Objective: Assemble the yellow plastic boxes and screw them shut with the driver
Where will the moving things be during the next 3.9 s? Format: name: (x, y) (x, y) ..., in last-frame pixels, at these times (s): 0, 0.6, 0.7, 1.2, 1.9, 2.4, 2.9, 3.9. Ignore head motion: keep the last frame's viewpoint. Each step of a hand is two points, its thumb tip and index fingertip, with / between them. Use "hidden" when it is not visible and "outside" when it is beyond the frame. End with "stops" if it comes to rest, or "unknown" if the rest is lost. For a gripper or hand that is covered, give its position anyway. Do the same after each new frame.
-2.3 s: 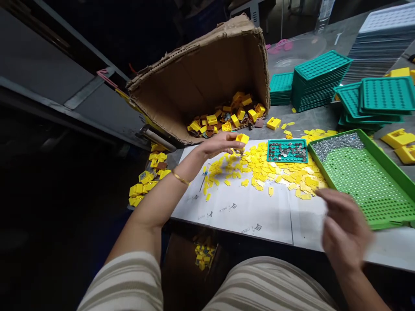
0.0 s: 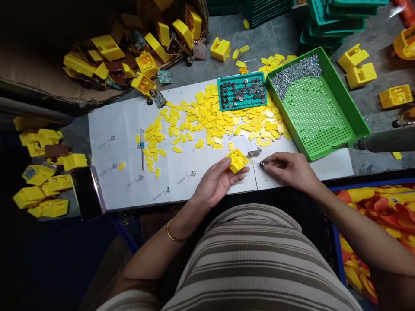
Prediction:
yellow plastic box: (237, 160) (248, 165) (248, 166) (247, 167) (250, 181) (254, 182) (251, 171) (256, 173)
small circuit board: (254, 153) (252, 153) (254, 155) (254, 157) (262, 163) (261, 166) (255, 173) hidden
left hand: (233, 158)/(238, 158) (247, 170)/(251, 157) (249, 171)/(252, 157) (254, 180)/(252, 159) (257, 186)/(252, 170) (259, 187)/(257, 173) (253, 173)/(249, 163) (259, 184)/(255, 164)
right hand: (264, 167)/(262, 164) (254, 175)/(250, 173) (255, 176)/(252, 175) (255, 177)/(255, 178) (260, 168)/(253, 155) (264, 166)/(258, 163) (260, 174)/(256, 170) (267, 189)/(255, 186)

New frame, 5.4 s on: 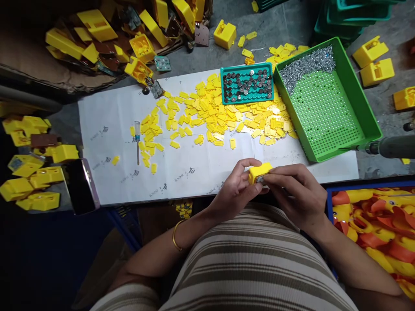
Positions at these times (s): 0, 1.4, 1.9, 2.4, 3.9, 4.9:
yellow plastic box: (259, 172) (272, 158) (282, 153) (291, 165) (274, 170) (272, 169)
small circuit board: hidden (272, 158) (282, 153) (291, 165) (276, 170) (276, 169)
grey electric screwdriver: (395, 147) hidden outside outside stops
left hand: (266, 185)/(260, 167) (273, 156)/(276, 154) (282, 151)/(286, 150) (293, 165)/(295, 159) (269, 162)/(281, 160) (273, 162)/(275, 157)

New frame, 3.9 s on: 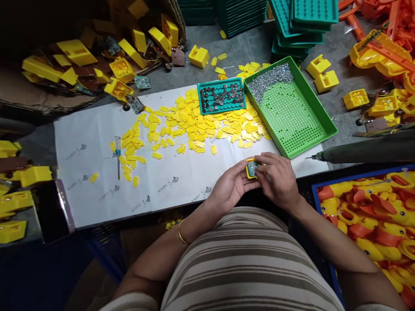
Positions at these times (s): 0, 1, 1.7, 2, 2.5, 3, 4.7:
grey electric screwdriver: (371, 151) (371, 151) (371, 151) (371, 151) (371, 151) (371, 151) (386, 132)
left hand: (246, 163)/(257, 160) (249, 162)/(250, 158) (256, 176)/(253, 160) (255, 177)/(250, 160) (255, 180)/(248, 161) (252, 185)/(251, 162) (254, 164)/(254, 158)
right hand: (259, 173)/(256, 173) (259, 169)/(251, 160) (265, 166)/(260, 163) (261, 172)/(253, 163) (257, 174)/(253, 166) (257, 177)/(249, 174) (364, 138)/(386, 110)

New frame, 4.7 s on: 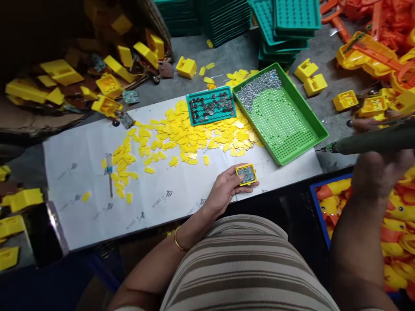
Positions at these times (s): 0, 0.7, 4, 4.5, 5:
yellow plastic box: (246, 175) (263, 168) (229, 167) (214, 158) (215, 159)
small circuit board: (246, 175) (264, 169) hidden hidden hidden
grey electric screwdriver: (375, 141) outside (374, 152) stops
left hand: (248, 175)/(248, 167) (267, 166)/(266, 163) (231, 179)/(230, 156) (215, 173)/(218, 153) (217, 171)/(219, 152)
right hand: (354, 146)/(374, 117) (403, 91)/(403, 80) unknown

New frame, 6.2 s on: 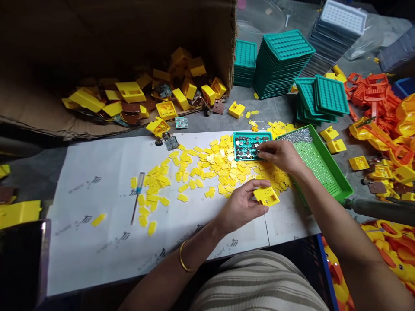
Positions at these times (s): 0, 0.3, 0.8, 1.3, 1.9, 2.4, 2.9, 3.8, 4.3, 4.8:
yellow plastic box: (267, 196) (266, 195) (255, 185) (247, 181) (247, 181) (247, 179) (245, 178) (239, 175) (239, 176) (250, 181)
silver button battery: hidden hidden (265, 162) hidden hidden (252, 179) (250, 178) hidden hidden hidden
left hand: (271, 210)/(270, 188) (270, 209)/(269, 189) (262, 194)/(253, 174) (255, 186)/(248, 172) (256, 186)/(249, 172) (251, 182)/(246, 171) (249, 180)/(243, 171) (246, 178)/(239, 169) (248, 179)/(240, 169) (254, 186)/(250, 174)
right hand: (258, 154)/(255, 151) (252, 158)/(248, 156) (263, 163)/(261, 162) (258, 183)/(254, 181) (257, 182)/(256, 184) (260, 151)/(255, 149) (258, 153)/(255, 154) (248, 176)/(251, 178) (249, 177)/(251, 180) (256, 181)/(257, 172)

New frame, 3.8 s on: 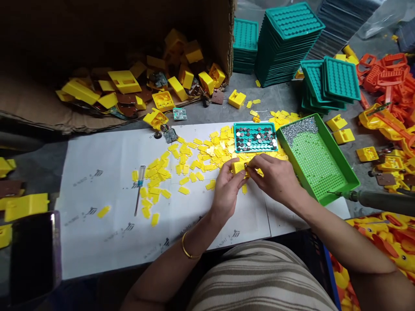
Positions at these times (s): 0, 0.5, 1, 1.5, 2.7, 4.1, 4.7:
yellow plastic box: (239, 167) (239, 168) (250, 173) (258, 184) (243, 215) (291, 216) (305, 211)
grey electric screwdriver: (386, 201) (386, 201) (386, 201) (386, 201) (386, 201) outside outside
silver button battery: hidden hidden hidden (261, 182) (239, 210) hidden hidden
flat yellow battery cover: hidden hidden hidden hidden (265, 204) (292, 210) (306, 207)
left hand: (247, 170)/(239, 161) (248, 171)/(240, 161) (255, 178)/(251, 166) (260, 186)/(253, 175) (237, 211)/(242, 202) (294, 211)/(290, 206) (310, 206)/(306, 203)
right hand: (249, 168)/(252, 170) (250, 169)/(252, 172) (257, 173)/(258, 164) (262, 194)/(260, 175) (268, 207)/(266, 203) (399, 202)/(385, 187) outside/(397, 170)

